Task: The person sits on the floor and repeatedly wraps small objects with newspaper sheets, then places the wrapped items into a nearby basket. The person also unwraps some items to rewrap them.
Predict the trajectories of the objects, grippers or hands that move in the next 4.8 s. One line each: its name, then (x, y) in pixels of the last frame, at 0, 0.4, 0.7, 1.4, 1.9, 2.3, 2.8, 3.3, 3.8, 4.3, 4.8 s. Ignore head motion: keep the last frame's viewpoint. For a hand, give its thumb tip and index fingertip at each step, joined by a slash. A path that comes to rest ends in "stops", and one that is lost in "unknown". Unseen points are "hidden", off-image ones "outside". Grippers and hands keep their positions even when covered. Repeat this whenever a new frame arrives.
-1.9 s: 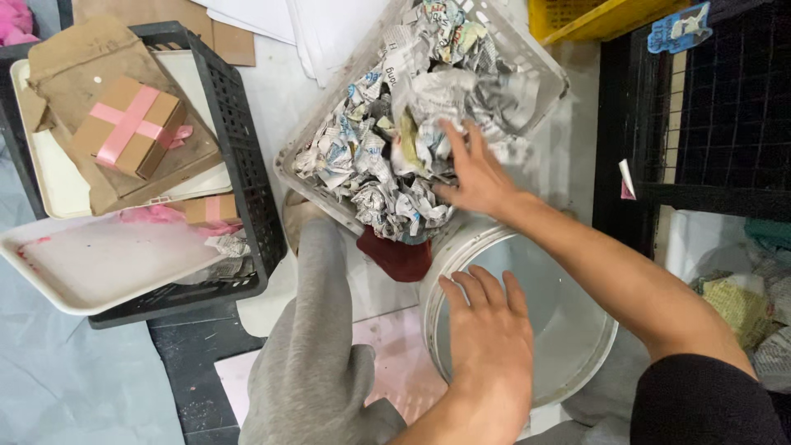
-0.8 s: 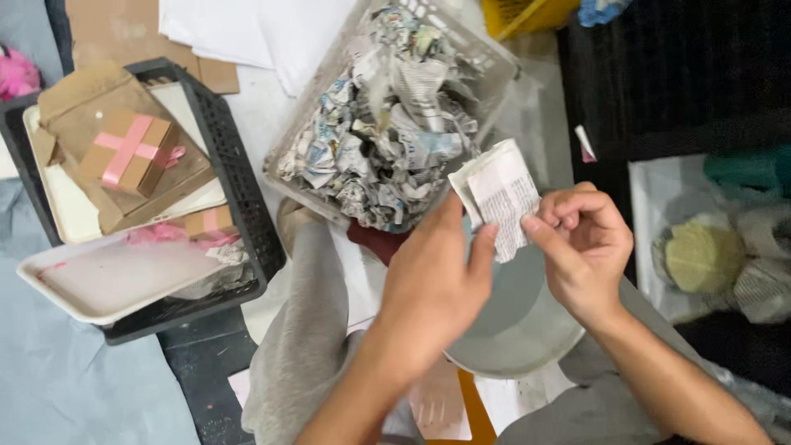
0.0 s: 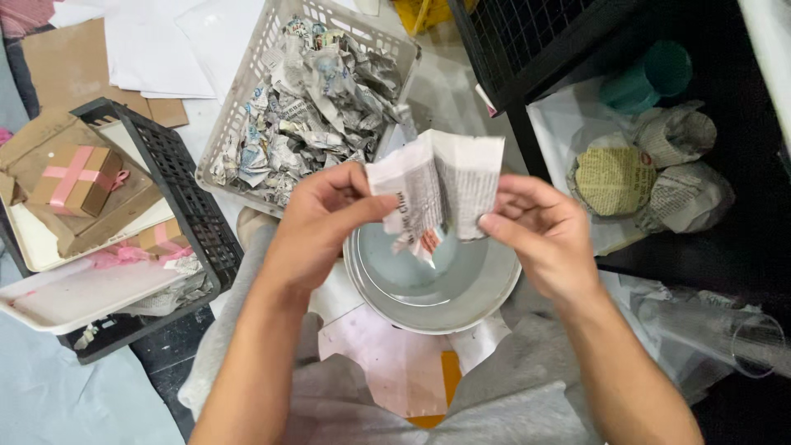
small newspaper scrap: (439, 188) (402, 225) (383, 241) (281, 136) (303, 136) (303, 136) (303, 136) (303, 136) (303, 136) (303, 136) hidden
large newspaper sheets with blue headline and yellow patch: (346, 80) (346, 80) (346, 80) (346, 80) (373, 49) (395, 40) (438, 164) (421, 180) (393, 202) (420, 221) (454, 197)
left hand: (389, 202)/(375, 204) (381, 208)/(371, 176) (396, 234)/(388, 199) (350, 229)/(354, 230) (365, 209)/(343, 206) (373, 197)/(325, 155) (397, 182)/(382, 136) (361, 163)/(356, 130) (340, 181)/(344, 148) (393, 204)/(390, 162) (395, 233)/(369, 157)
right hand: (491, 221)/(490, 186) (485, 216)/(509, 154) (453, 234)/(461, 174) (320, 186)/(329, 170) (376, 97)/(386, 79) (421, 65)/(424, 52) (499, 141)/(471, 126) (538, 169)/(521, 144) (570, 159)/(553, 146) (532, 200)/(473, 184) (451, 231)/(454, 180)

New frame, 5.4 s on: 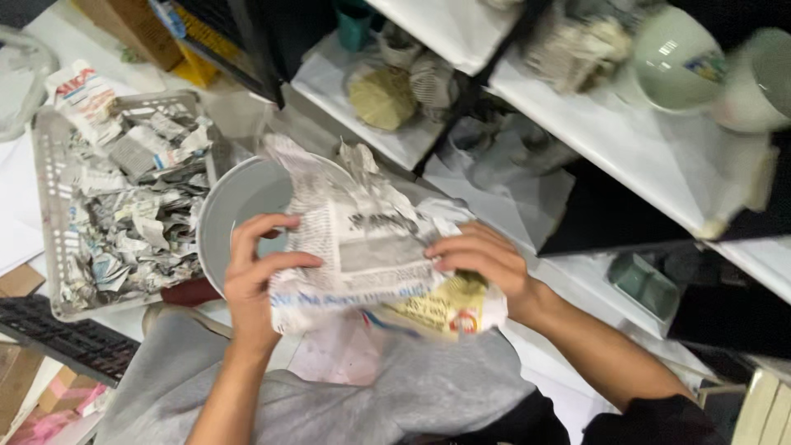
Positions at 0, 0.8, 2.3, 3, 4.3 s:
large newspaper sheets with blue headline and yellow patch: (377, 253) (512, 418) (492, 404) (465, 374) (487, 398)
left hand: (321, 281)/(314, 256) (402, 357)/(404, 325) (426, 373)/(426, 359) (419, 380)/(406, 335) (389, 329)/(391, 322)
right hand: (441, 292)/(444, 264) outside/(470, 379) (485, 317)/(483, 311) (499, 324)/(500, 315) (457, 315)/(482, 266)

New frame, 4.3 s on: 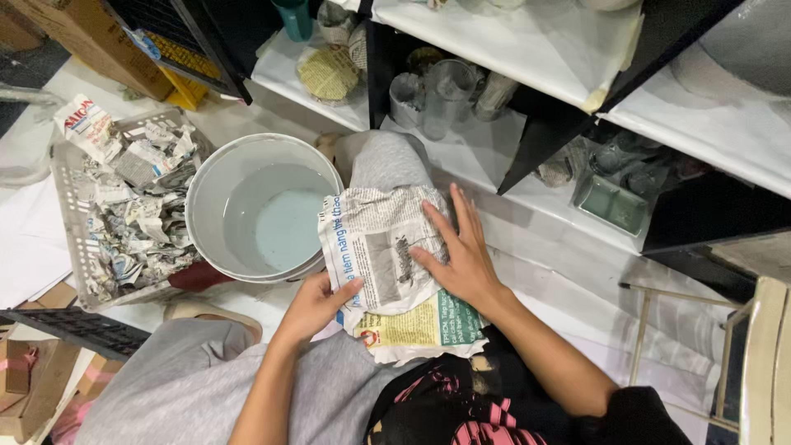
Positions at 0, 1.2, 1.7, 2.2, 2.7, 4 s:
small white bowl with colorful pattern: hidden hidden (520, 73) (405, 273) (411, 265) (378, 267)
left hand: (360, 283)/(365, 281) (363, 282)/(365, 285) (361, 276)/(363, 280) (364, 276)/(367, 276) (364, 277)/(374, 273) (369, 269)/(368, 254)
right hand: (413, 254)/(424, 205) outside (524, 125)/(502, 145) (430, 287)/(432, 312) (434, 275)/(439, 305) (459, 284)/(450, 291)

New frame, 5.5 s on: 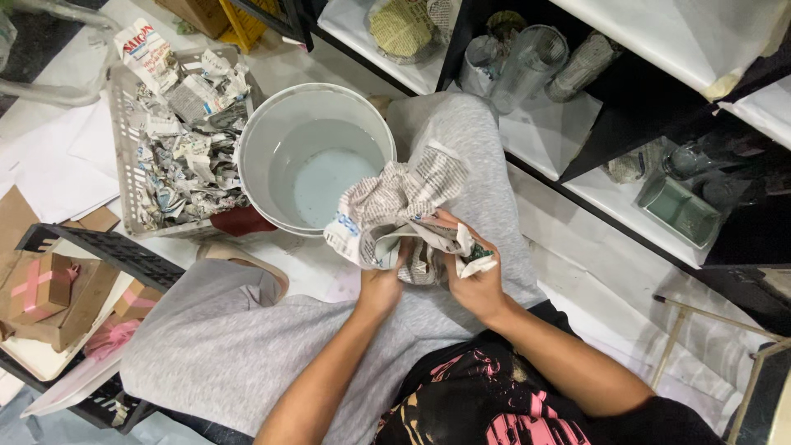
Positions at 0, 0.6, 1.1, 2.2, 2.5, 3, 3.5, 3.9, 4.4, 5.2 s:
large newspaper sheets with blue headline and yellow patch: (405, 220) (414, 227) (401, 233) (388, 231) (396, 235) (430, 258) (426, 283) (430, 286) (427, 286) (414, 280)
small white bowl with colorful pattern: (414, 245) (421, 246) (410, 254) (401, 254) (408, 256) (430, 280) (428, 291) (430, 288) (427, 288) (414, 282)
left hand: (407, 248)/(405, 232) (416, 249)/(422, 237) (395, 236)/(408, 228) (408, 251)/(404, 231) (410, 259)/(407, 237) (424, 286)/(429, 265) (424, 285)/(430, 256) (410, 273)/(428, 235) (417, 259)/(422, 249) (413, 264)/(420, 234)
right hand: (441, 248)/(439, 213) (441, 239)/(482, 181) (426, 273)/(423, 243) (428, 266)/(436, 200) (423, 259)/(443, 197) (448, 271)/(428, 234) (435, 269)/(425, 260) (449, 266)/(443, 273) (456, 298)/(435, 248) (414, 331)/(427, 293)

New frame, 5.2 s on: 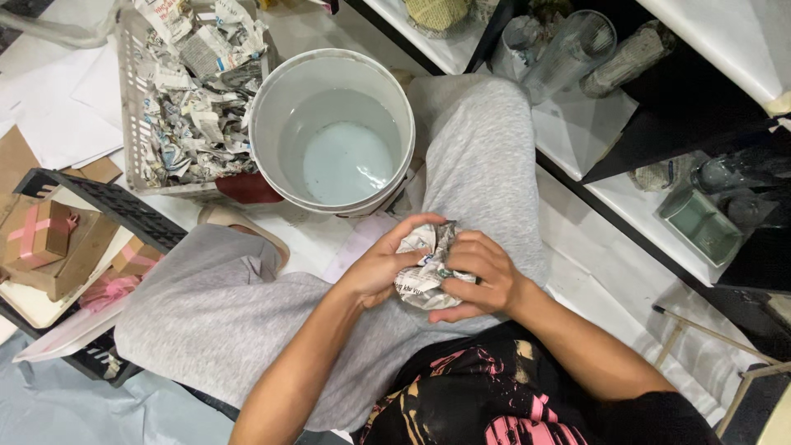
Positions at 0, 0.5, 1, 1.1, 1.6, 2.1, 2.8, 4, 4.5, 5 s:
large newspaper sheets with blue headline and yellow patch: (430, 267) (422, 277) (370, 235) (365, 230) (378, 249) (374, 234) (385, 255) (410, 239) (403, 244) (387, 278)
small white bowl with colorful pattern: (430, 269) (422, 277) (370, 235) (365, 230) (378, 249) (374, 234) (385, 255) (410, 239) (403, 244) (387, 278)
left hand: (430, 250)/(440, 220) (423, 248)/(438, 233) (325, 206)/(361, 202) (319, 203)/(345, 198) (347, 208)/(360, 234) (330, 206)/(362, 194) (343, 213)/(364, 243) (396, 226)/(394, 229) (363, 214)/(386, 226) (349, 246)/(359, 250)
right hand: (426, 320)/(445, 282) (419, 322)/(453, 290) (401, 197)/(397, 225) (394, 197)/(390, 223) (374, 254)/(377, 250) (403, 207)/(386, 222) (403, 215)/(402, 242) (439, 201)/(417, 219) (428, 211)/(408, 226) (399, 306)/(379, 271)

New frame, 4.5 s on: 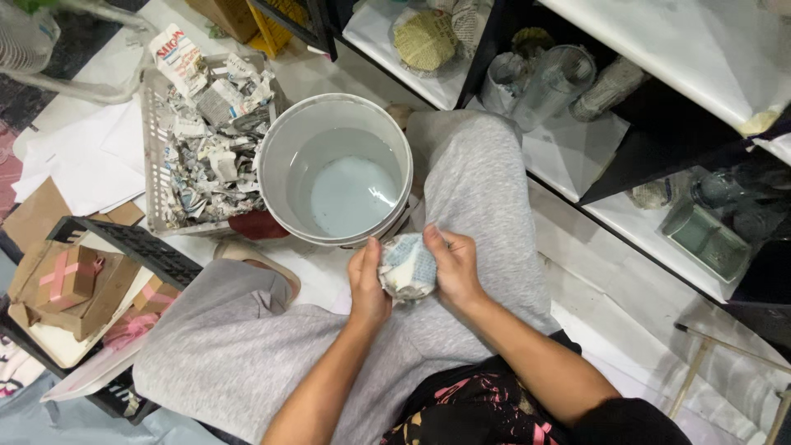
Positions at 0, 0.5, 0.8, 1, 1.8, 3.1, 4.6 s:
large newspaper sheets with blue headline and yellow patch: (407, 267) (390, 300) (496, 214) (708, 20) outside hidden hidden
small white bowl with colorful pattern: (407, 267) (390, 300) (496, 214) (708, 20) outside hidden hidden
newspaper piece with red headline: (179, 59) (179, 59) (179, 59) (179, 59) (179, 59) hidden (254, 141)
left hand: (368, 240)/(391, 250) (352, 271)/(364, 274) (377, 257)/(384, 207) (420, 263)/(410, 218) (440, 281)/(432, 234) (357, 252)/(356, 239) (381, 245)/(362, 215)
right hand: (429, 234)/(412, 249) (402, 325)/(383, 293) (492, 255)/(486, 226) (659, 85)/(690, 48) outside (310, 153)/(271, 119) (303, 199)/(291, 184)

